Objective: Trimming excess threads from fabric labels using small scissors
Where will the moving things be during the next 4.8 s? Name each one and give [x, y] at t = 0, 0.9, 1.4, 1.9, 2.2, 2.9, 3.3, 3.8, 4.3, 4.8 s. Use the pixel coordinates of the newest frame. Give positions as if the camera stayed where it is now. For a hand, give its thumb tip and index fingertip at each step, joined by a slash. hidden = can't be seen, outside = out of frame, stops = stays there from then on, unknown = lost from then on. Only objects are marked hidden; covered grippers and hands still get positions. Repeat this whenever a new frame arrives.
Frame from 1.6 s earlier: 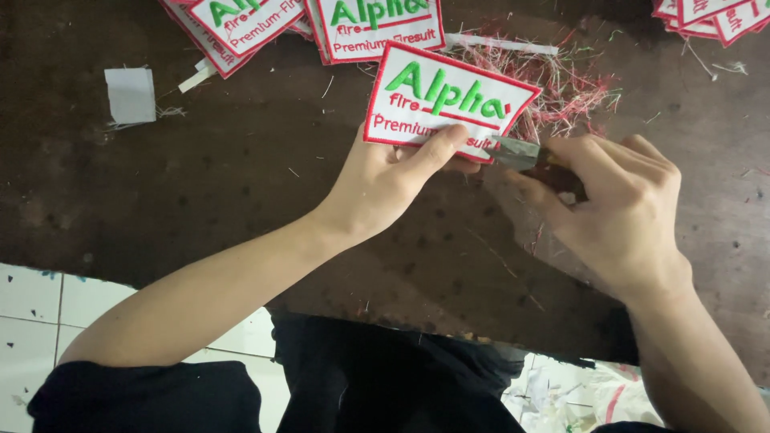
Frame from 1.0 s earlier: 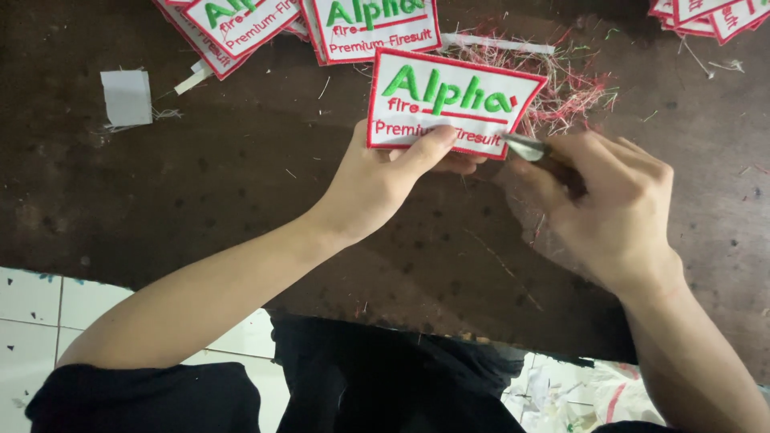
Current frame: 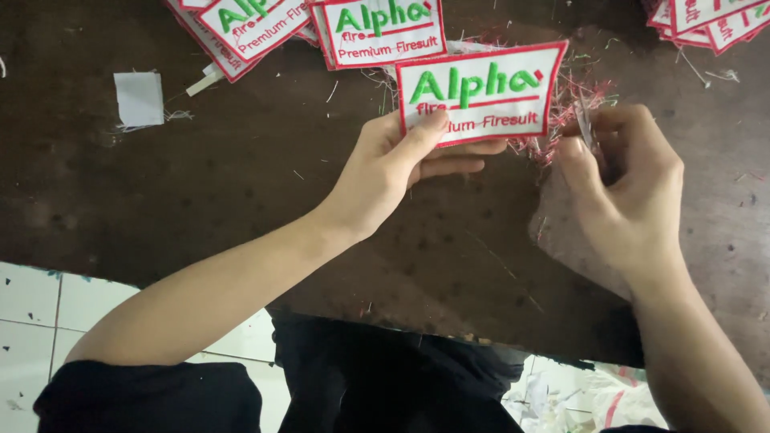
small thread snips: [591, 138] [558, 146] [558, 156] [533, 167] [538, 160] [540, 165] [535, 169] [554, 157] [540, 144] [543, 144]
red-bordered Alpha fabric label: [479, 94] [473, 82] [481, 89] [491, 104] [491, 103] [496, 99] [496, 105] [493, 107] [492, 114] [492, 114]
left hand: [445, 114]/[488, 110] [436, 105]/[484, 97] [450, 118]/[494, 113] [464, 140]/[499, 136] [466, 139]/[498, 119] [467, 141]/[502, 128] [476, 159]/[506, 148] [475, 154]/[513, 140] [482, 163]/[521, 148] [478, 163]/[520, 146]
right hand: [573, 142]/[588, 153] [547, 155]/[563, 206] [530, 170]/[566, 170] [505, 176]/[545, 163] [510, 169]/[546, 149] [515, 177]/[555, 186] [515, 174]/[552, 196] [526, 166]/[568, 183] [536, 163]/[554, 191] [543, 158]/[561, 198]

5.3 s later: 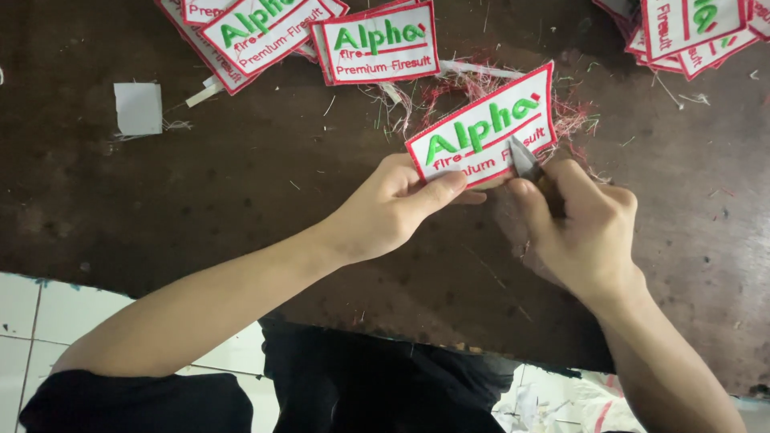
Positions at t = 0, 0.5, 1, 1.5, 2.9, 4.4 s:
small thread snips: [529, 168] [674, 124] [604, 148] [512, 193] [492, 206] [521, 184]
red-bordered Alpha fabric label: [486, 132] [499, 149] [500, 133] stops
left hand: [468, 178]/[507, 169] [472, 185]/[517, 168] [456, 150]/[488, 145] [445, 151]/[483, 136] [451, 158]/[490, 144] [452, 156]/[491, 137]
right hand: [521, 183]/[557, 211] [717, 119]/[624, 129] [576, 157]/[598, 148] [486, 212]/[518, 196] [476, 211]/[505, 220] [502, 198]/[531, 192]

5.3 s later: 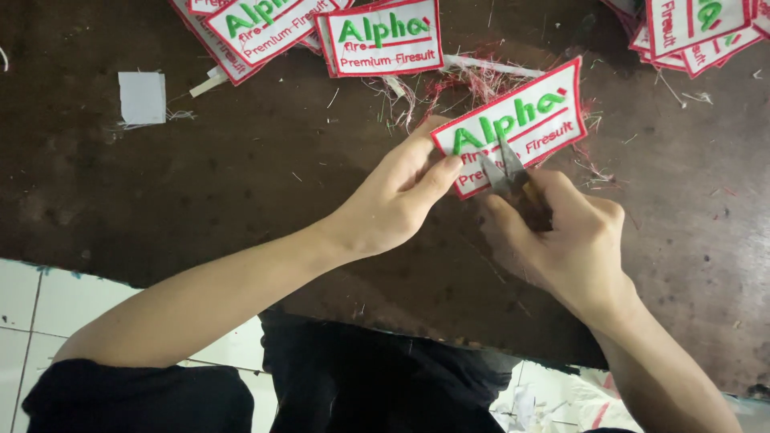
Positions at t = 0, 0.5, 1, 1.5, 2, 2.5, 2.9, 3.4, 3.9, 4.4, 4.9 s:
small thread snips: [517, 183] [523, 176] [520, 164] [520, 176] [525, 198] [635, 122] outside [668, 103] [668, 106] [656, 111] [714, 121]
red-bordered Alpha fabric label: [513, 127] [513, 129] [510, 132] [510, 128] [512, 138] [511, 156] outside outside outside outside hidden
red-bordered Alpha fabric label: [384, 38] [384, 38] [384, 38] [384, 38] [384, 38] [384, 38] [384, 38] [384, 38] [381, 15] [397, 80] [553, 163]
left hand: [461, 156]/[492, 135] [464, 159]/[492, 132] [467, 164]/[496, 149] [462, 158]/[495, 135] [462, 166]/[490, 138] [465, 165]/[498, 146] [479, 180]/[500, 169] [468, 149]/[489, 107] [396, 24]/outside [403, 62]/[392, 85] [548, 165]/[515, 164]
right hand: [497, 200]/[527, 190] [505, 190]/[533, 196] [507, 185]/[519, 182] [497, 189]/[527, 187] [527, 204]/[532, 215] [592, 136]/[589, 131] outside [657, 104]/[666, 94] [663, 118]/[664, 111] [660, 127]/[657, 110] [702, 116]/[694, 123]

